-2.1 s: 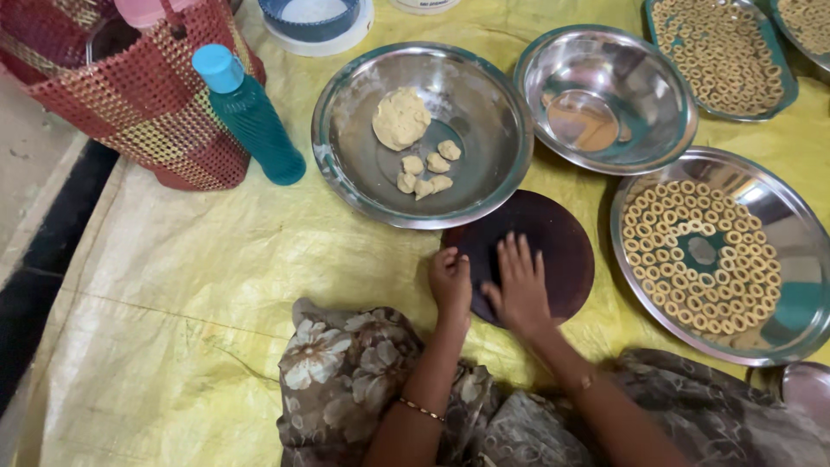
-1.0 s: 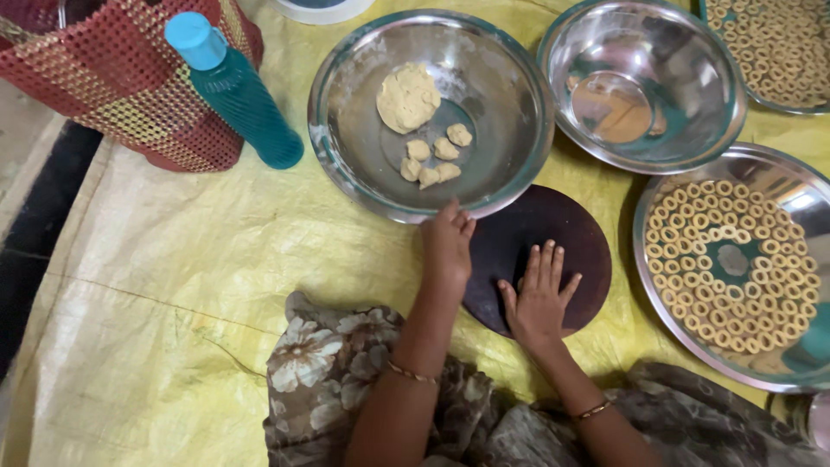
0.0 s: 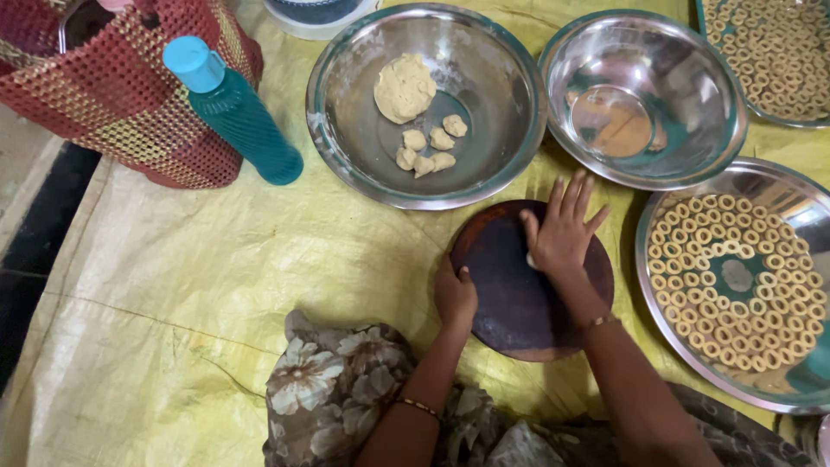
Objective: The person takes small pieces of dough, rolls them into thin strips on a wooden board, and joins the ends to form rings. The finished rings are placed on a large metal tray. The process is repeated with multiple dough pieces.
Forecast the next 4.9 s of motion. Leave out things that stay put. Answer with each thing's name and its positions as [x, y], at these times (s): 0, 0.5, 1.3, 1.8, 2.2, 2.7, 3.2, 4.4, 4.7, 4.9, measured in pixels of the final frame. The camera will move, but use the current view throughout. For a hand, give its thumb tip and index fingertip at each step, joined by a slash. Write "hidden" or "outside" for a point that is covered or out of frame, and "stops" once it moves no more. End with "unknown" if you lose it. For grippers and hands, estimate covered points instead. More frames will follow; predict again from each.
long dough strip: [539, 262] [531, 325] [523, 318] [522, 244] [523, 306] [529, 302] [524, 258] [525, 284] [515, 316] [512, 311]
left hand: [465, 266]/[447, 252] [461, 268]/[450, 248] [457, 273]/[443, 250] [455, 271]/[439, 247] [463, 267]/[442, 243] [558, 328]/[527, 274] [549, 229]/[527, 184] [541, 299]/[537, 244] [538, 367]/[535, 306] [567, 352]/[554, 293]
right hand: [524, 211]/[564, 178] [498, 353]/[519, 305] [489, 350]/[512, 299] [496, 194]/[533, 155] [487, 338]/[499, 289] [626, 279]/[644, 265] [576, 276]/[599, 255] [602, 274]/[622, 256] [602, 274]/[623, 255] [610, 273]/[634, 257]

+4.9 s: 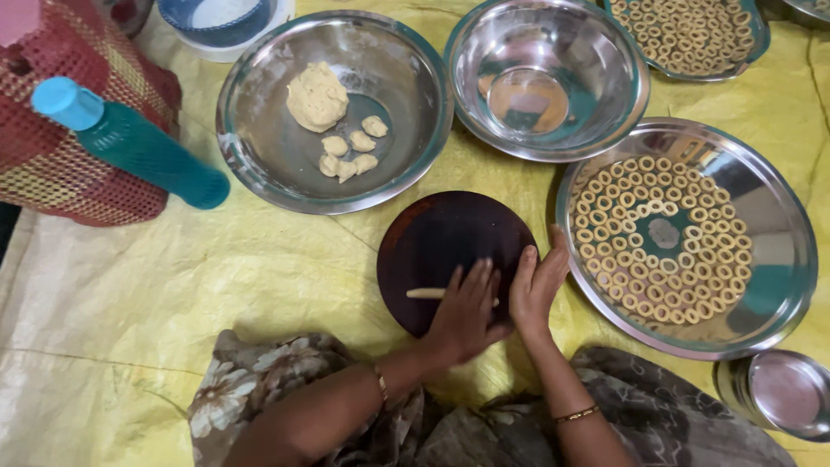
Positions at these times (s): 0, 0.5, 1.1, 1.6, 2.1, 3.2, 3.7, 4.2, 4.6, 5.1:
long dough strip: [453, 297] [456, 266] [455, 279] [460, 272] [456, 287] [457, 284] [463, 253] [458, 301] [465, 247] [457, 305]
left hand: [509, 330]/[492, 273] [506, 268]/[502, 218] [510, 293]/[499, 240] [522, 295]/[516, 242] [511, 318]/[508, 263] [521, 317]/[525, 268] [535, 256]/[533, 213] [517, 336]/[504, 279] [527, 219]/[508, 172] [511, 355]/[503, 294]
right hand: [531, 247]/[559, 227] [547, 245]/[574, 226] [548, 246]/[575, 227] [550, 245]/[574, 226] [555, 248]/[580, 228] [558, 245]/[578, 225] [563, 243]/[580, 223] [565, 244]/[583, 224] [567, 244]/[587, 225] [574, 244]/[594, 226]

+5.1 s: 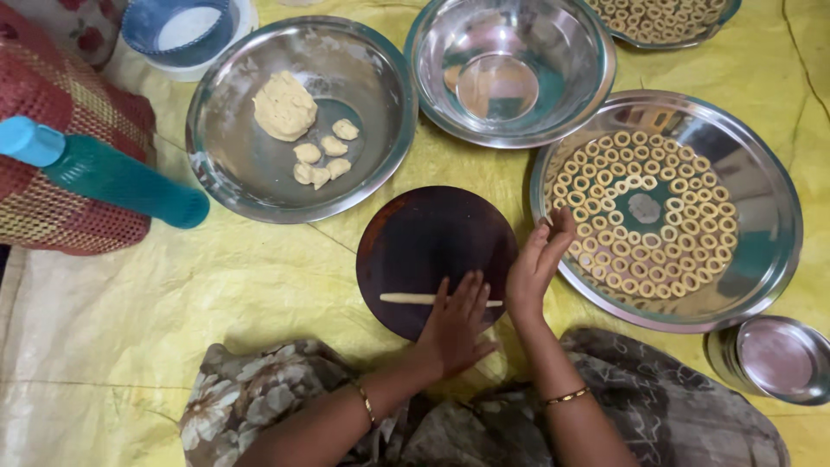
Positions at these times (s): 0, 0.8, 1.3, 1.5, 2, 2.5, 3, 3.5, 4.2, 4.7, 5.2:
long dough strip: [441, 300] [435, 247] [442, 307] [445, 318] [445, 238] [447, 286] [441, 303] [426, 290] [424, 281] [448, 259] [449, 271]
left hand: [498, 345]/[485, 285] [499, 215]/[465, 172] [506, 358]/[487, 297] [510, 377]/[488, 317] [514, 209]/[489, 166] [520, 330]/[514, 271] [427, 317]/[417, 284] [422, 289]/[422, 289] [412, 279]/[413, 288] [382, 259]/[386, 244] [351, 250]/[374, 243]
right hand: [544, 229]/[564, 208] [626, 222]/[692, 216] [579, 210]/[623, 193] [578, 210]/[622, 192] [578, 211]/[614, 193] [576, 211]/[613, 193] [507, 223]/[512, 205] [427, 311]/[414, 275] [418, 291]/[415, 275] [442, 263]/[439, 246] [453, 257]/[454, 246]

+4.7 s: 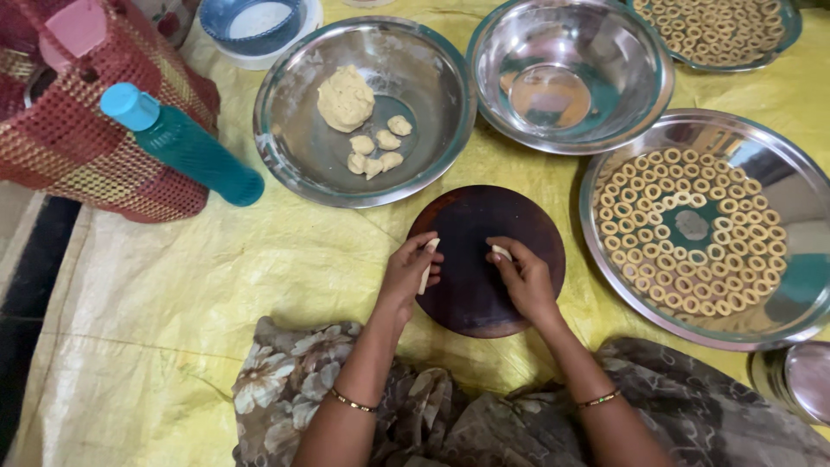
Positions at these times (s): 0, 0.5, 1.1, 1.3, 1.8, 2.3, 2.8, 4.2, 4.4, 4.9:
long dough strip: [501, 253] [500, 264] [499, 265] [500, 259] [473, 265] [465, 282] [473, 265] [481, 241] [483, 260] [480, 294]
short dough strip: [427, 266] [415, 260] [389, 202] [380, 183] stops
left hand: [433, 248]/[436, 236] [404, 237]/[425, 233] [417, 181]/[382, 163] [492, 274]/[490, 242] [495, 249]/[465, 206] [532, 294]/[507, 242] [537, 272]/[526, 222] [562, 216]/[543, 169] [562, 275]/[561, 223] [536, 322]/[524, 270]
right hand: [495, 256]/[491, 239] [506, 251]/[507, 240] [516, 246]/[520, 232] [512, 248]/[511, 238] [535, 236]/[550, 222] [544, 229]/[551, 218] [548, 222]/[556, 212] [572, 215]/[571, 205] stops

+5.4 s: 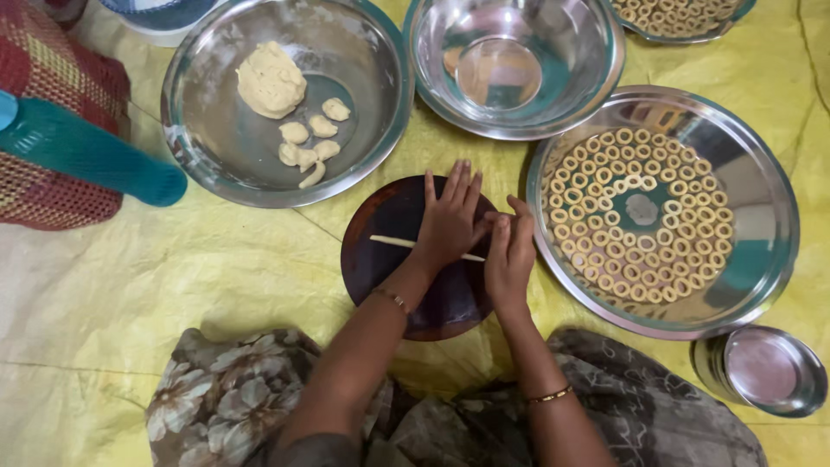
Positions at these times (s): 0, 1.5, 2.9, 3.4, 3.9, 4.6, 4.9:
long dough strip: [428, 248] [423, 265] [423, 265] [423, 265] [430, 265] [426, 248] [427, 253]
left hand: [497, 218]/[478, 172] [400, 239]/[397, 228] [359, 249]/[357, 269] [348, 238]/[332, 226] [350, 234]/[350, 228] [356, 231]/[358, 226] [356, 232]/[359, 227]
right hand: [504, 218]/[512, 199] [474, 253]/[469, 239] [469, 248]/[469, 254] [388, 333]/[392, 294] [406, 237]/[425, 196] [398, 209]/[415, 164] [396, 218]/[409, 171]

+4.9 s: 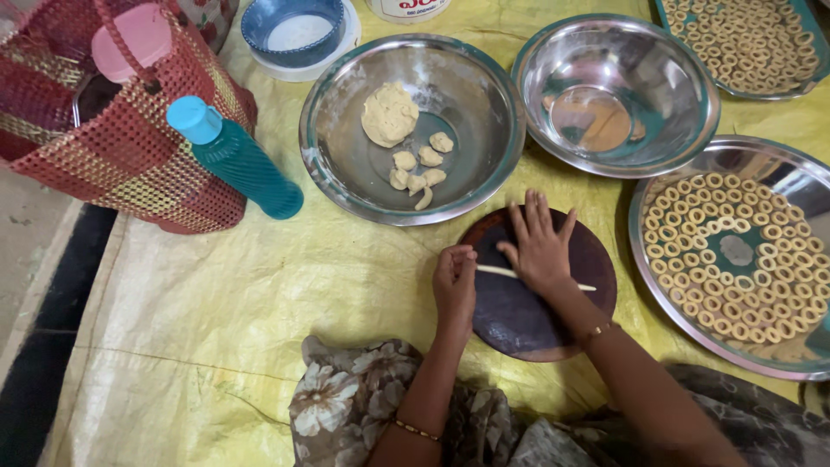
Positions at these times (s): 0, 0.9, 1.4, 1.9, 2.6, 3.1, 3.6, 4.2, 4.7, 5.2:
long dough strip: [536, 278] [545, 278] [540, 317] [537, 302] [536, 291] [538, 317] [538, 287] [541, 299] [538, 289] [539, 286]
right hand: [498, 244]/[515, 202] [496, 242]/[518, 201] [469, 327]/[479, 279] [470, 287]/[481, 244] [495, 260]/[519, 223] [502, 313]/[520, 270] [506, 253]/[524, 215] [514, 276]/[528, 239] [515, 269]/[529, 231] [513, 272]/[526, 230]

